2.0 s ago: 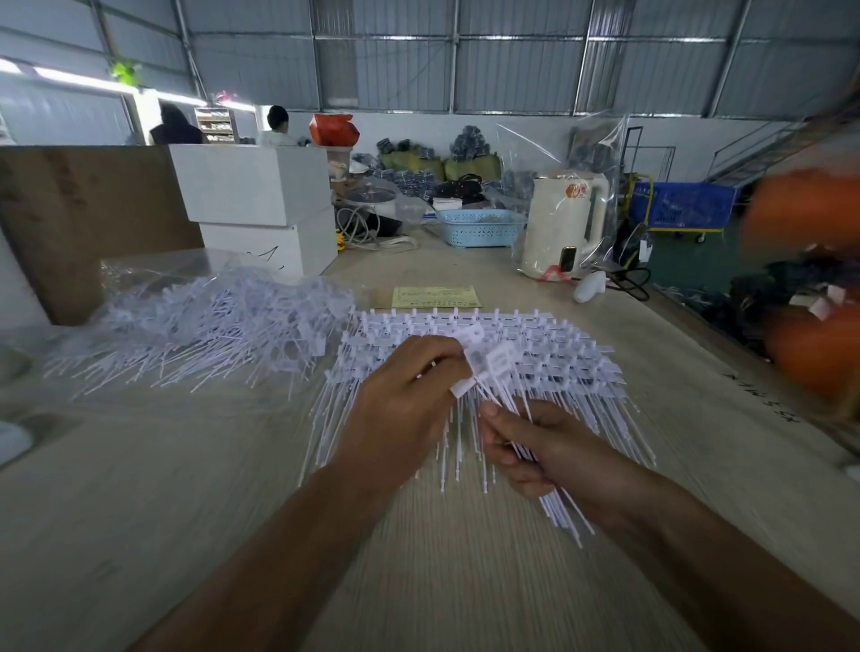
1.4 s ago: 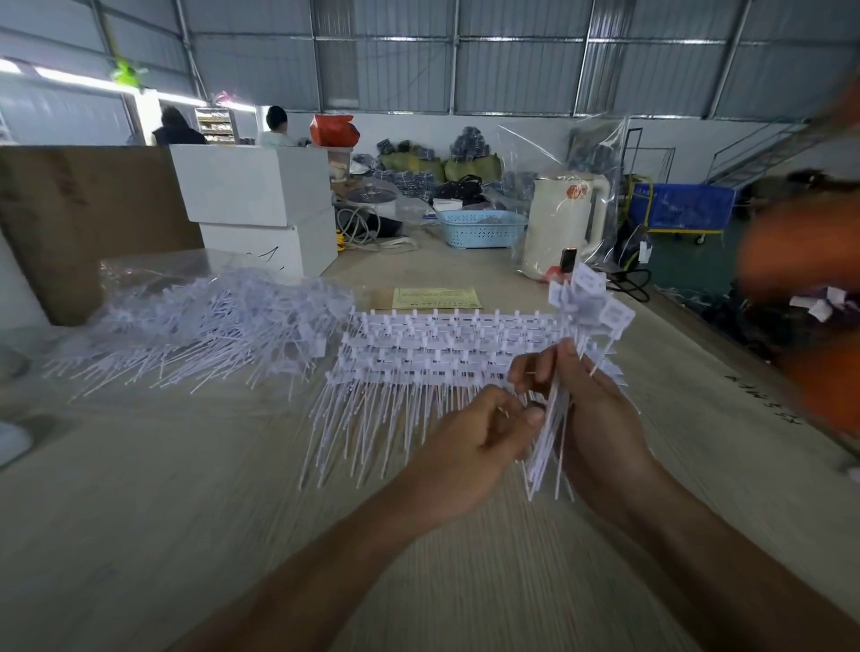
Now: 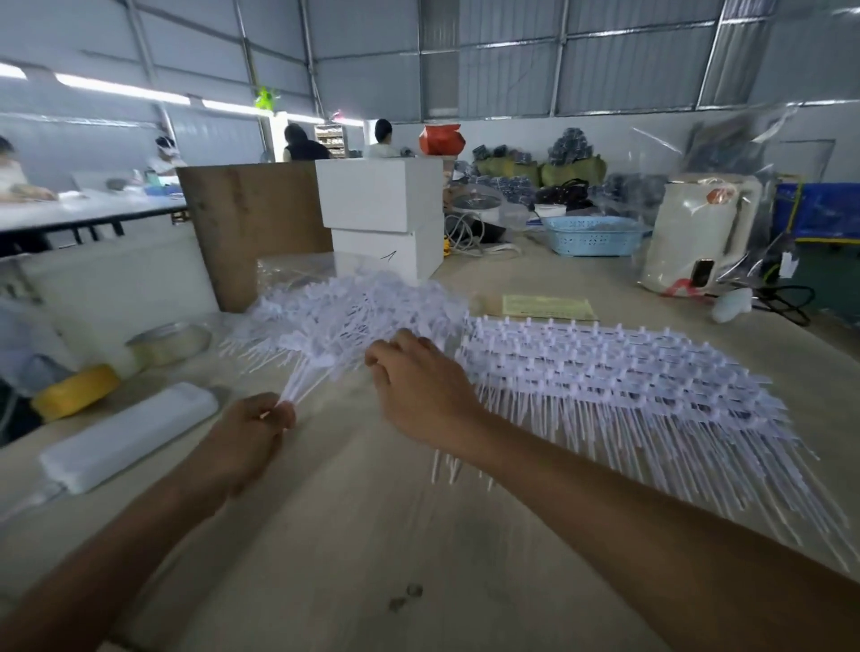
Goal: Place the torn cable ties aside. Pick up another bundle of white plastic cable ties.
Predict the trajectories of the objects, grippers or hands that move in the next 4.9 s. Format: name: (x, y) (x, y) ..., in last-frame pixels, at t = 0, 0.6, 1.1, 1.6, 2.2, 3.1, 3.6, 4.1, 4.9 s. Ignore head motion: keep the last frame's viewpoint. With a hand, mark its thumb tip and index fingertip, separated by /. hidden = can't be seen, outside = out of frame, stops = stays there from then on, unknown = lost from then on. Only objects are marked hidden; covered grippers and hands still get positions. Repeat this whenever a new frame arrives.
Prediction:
bunch of separated white cable ties: (312, 370) (324, 349) hidden hidden hidden hidden hidden hidden hidden
clear plastic bag of white cable ties: (352, 320) (328, 316) (315, 292) (349, 315) stops
joined strip of white cable ties: hidden hidden hidden hidden (569, 346) (579, 245) (524, 246) (613, 294) (567, 364)
left hand: (286, 402)/(288, 426) (308, 372)/(320, 389) unknown
right hand: (376, 364)/(370, 364) (361, 262)/(352, 238) (361, 273)/(344, 237) (548, 377)/(532, 356) (634, 356)/(615, 364) (718, 290)/(697, 300) (686, 325)/(655, 330) (620, 339)/(613, 350) (677, 376)/(671, 378)

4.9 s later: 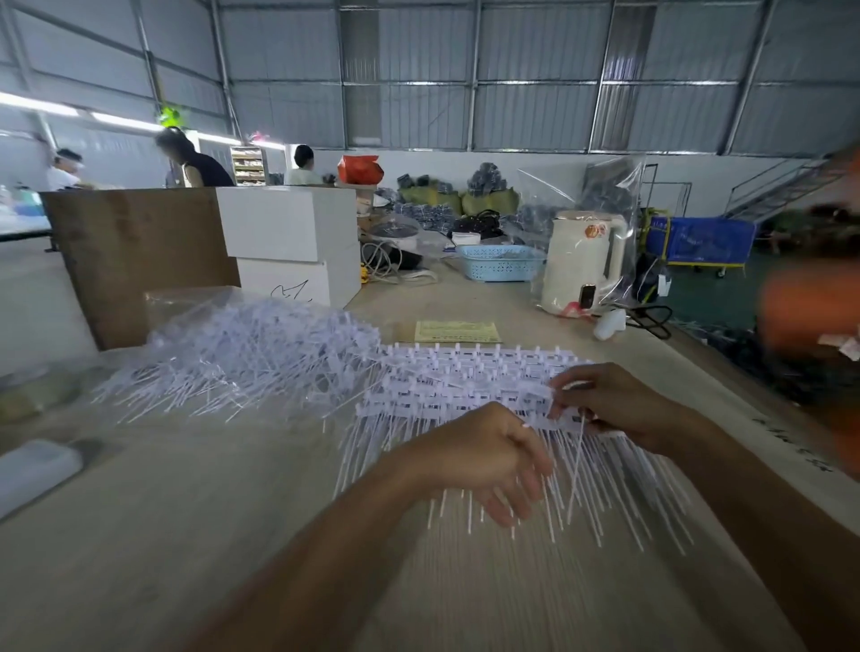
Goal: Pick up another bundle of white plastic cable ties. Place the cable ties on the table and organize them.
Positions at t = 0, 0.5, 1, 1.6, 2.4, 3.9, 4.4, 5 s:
joined strip of white cable ties: (464, 387) (489, 305) (507, 363) (560, 465) (469, 437) (406, 459) (392, 470) (395, 466)
left hand: (513, 471)/(541, 477) (449, 370)/(445, 346) (530, 450)/(571, 364) (597, 385)/(601, 386) (436, 400)/(416, 419) (528, 477)/(544, 455) (521, 473)/(544, 456) (511, 442)/(531, 421)
right hand: (554, 393)/(550, 395) (548, 349)/(540, 333) (559, 407)/(548, 397) (580, 438)/(567, 440) (591, 443)/(580, 439) (554, 463)/(547, 468) (608, 403)/(591, 392) (532, 437)/(538, 456)

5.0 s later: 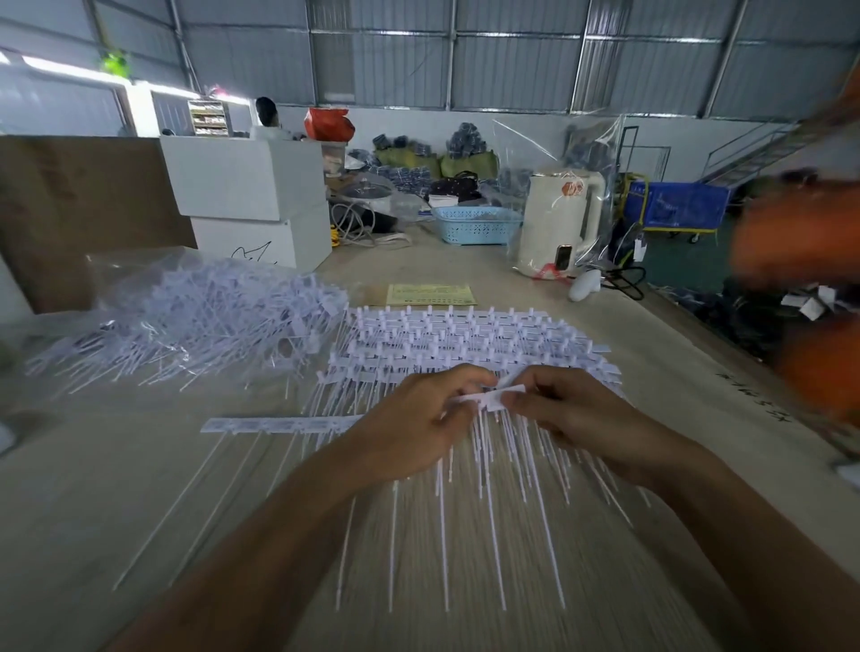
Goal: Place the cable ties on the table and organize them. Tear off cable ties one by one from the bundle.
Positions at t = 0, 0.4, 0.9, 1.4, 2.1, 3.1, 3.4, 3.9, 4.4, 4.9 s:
joined strip of white cable ties: (356, 429) (347, 434) (347, 434) (340, 436) (340, 438) (340, 445) (337, 444) (337, 443) (345, 438) (355, 438)
left hand: (478, 401)/(499, 379) (472, 406)/(482, 395) (469, 404)/(479, 397) (464, 394)/(481, 380) (466, 400)/(482, 372) (475, 407)/(481, 388) (472, 403)/(484, 369) (482, 415)/(485, 374) (488, 411)/(491, 396) (475, 423)/(475, 381)
right hand: (499, 395)/(505, 414) (500, 395)/(499, 418) (497, 393)/(490, 393) (507, 391)/(508, 419) (516, 380)/(498, 393) (497, 408)/(502, 415) (503, 391)/(489, 380) (526, 357)/(510, 389) (493, 377)/(502, 418) (487, 389)/(512, 414)

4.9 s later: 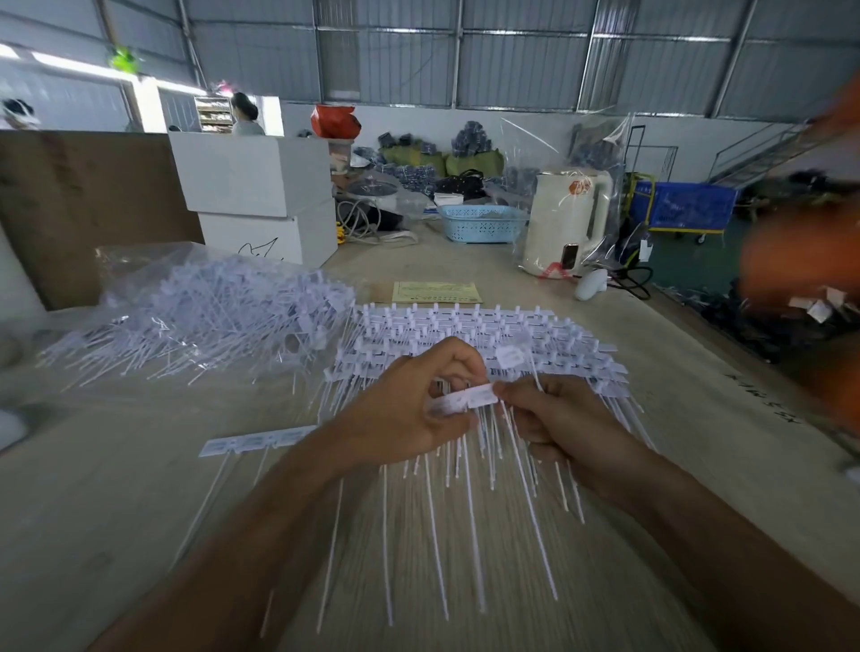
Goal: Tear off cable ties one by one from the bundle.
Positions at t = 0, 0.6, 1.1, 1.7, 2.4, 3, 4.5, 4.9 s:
joined strip of white cable ties: (363, 433) (367, 433) (361, 435) (366, 430) (404, 421) (404, 421) (396, 424) (425, 412)
bunch of separated white cable ties: (533, 383) (529, 392) (522, 402) (526, 389) (539, 382) (533, 391) (516, 386) (533, 376)
left hand: (483, 420)/(483, 377) (456, 413)/(465, 405) (444, 400)/(457, 388) (478, 422)/(472, 397) (477, 402)/(474, 380) (472, 381)/(485, 372) (478, 398)/(487, 386) (472, 404)/(488, 360)
right hand: (494, 385)/(520, 410) (486, 397)/(507, 419) (490, 401)/(491, 441) (494, 379)/(497, 414) (503, 369)/(509, 403) (489, 393)/(491, 412) (484, 382)/(503, 415) (502, 378)/(518, 401)

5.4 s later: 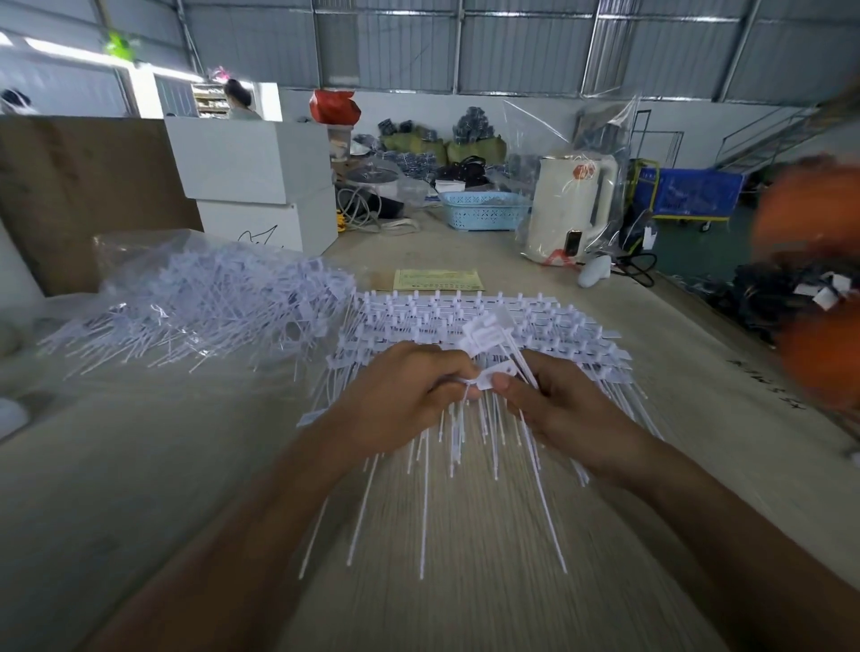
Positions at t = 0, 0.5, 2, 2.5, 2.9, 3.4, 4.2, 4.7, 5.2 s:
joined strip of white cable ties: (417, 401) (431, 398) (441, 389) (438, 393) (433, 391) (432, 389) (453, 391) (464, 379) (460, 381)
bunch of separated white cable ties: (519, 368) (523, 370) (526, 356) (533, 360) (541, 358) (525, 358) (518, 361) (530, 355) (530, 353)
left hand: (474, 383)/(472, 385) (469, 375)/(477, 371) (494, 391)/(485, 354) (476, 376)/(466, 371) (471, 365)/(471, 375) (472, 359)/(478, 372) (498, 391)/(493, 370) (478, 371)/(479, 360) (481, 376)/(484, 365)
right hand: (497, 375)/(491, 393) (494, 376)/(478, 382) (507, 364)/(522, 392) (507, 371)/(524, 395) (512, 365)/(512, 385) (503, 365)/(521, 400) (486, 368)/(520, 399) (504, 360)/(510, 393) (505, 358)/(496, 377)

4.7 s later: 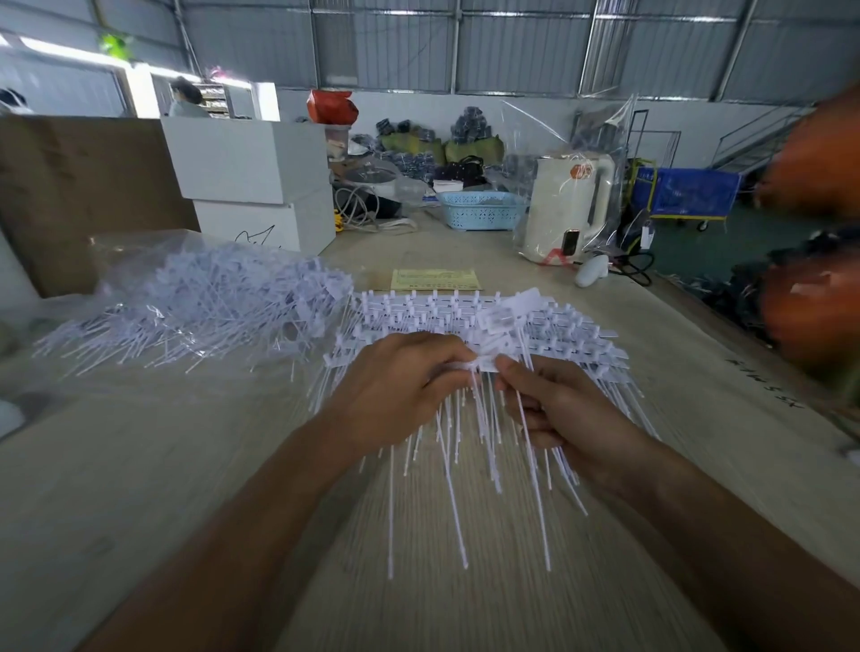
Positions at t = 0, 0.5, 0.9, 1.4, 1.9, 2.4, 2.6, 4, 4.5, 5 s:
joined strip of white cable ties: (457, 376) (453, 379) (439, 362) (434, 370) (460, 385) (474, 366) (469, 365) (461, 362) (457, 368) (445, 380)
bunch of separated white cable ties: (523, 352) (523, 351) (513, 362) (512, 369) (511, 359) (538, 339) (526, 342) (516, 361) (522, 361) (513, 361)
left hand: (471, 369)/(472, 358) (473, 374)/(477, 362) (456, 351)/(455, 338) (455, 355)/(461, 355) (498, 409)/(476, 357) (473, 382)/(480, 343) (465, 371)/(469, 350) (464, 361)/(471, 344) (472, 362)/(484, 349) (460, 372)/(450, 390)
right hand: (496, 357)/(502, 390) (498, 355)/(489, 375) (489, 361)/(502, 398) (502, 365)/(517, 406) (489, 359)/(509, 396) (510, 347)/(530, 380) (503, 346)/(506, 376) (489, 359)/(493, 397) (509, 354)/(516, 393) (504, 371)/(529, 393)

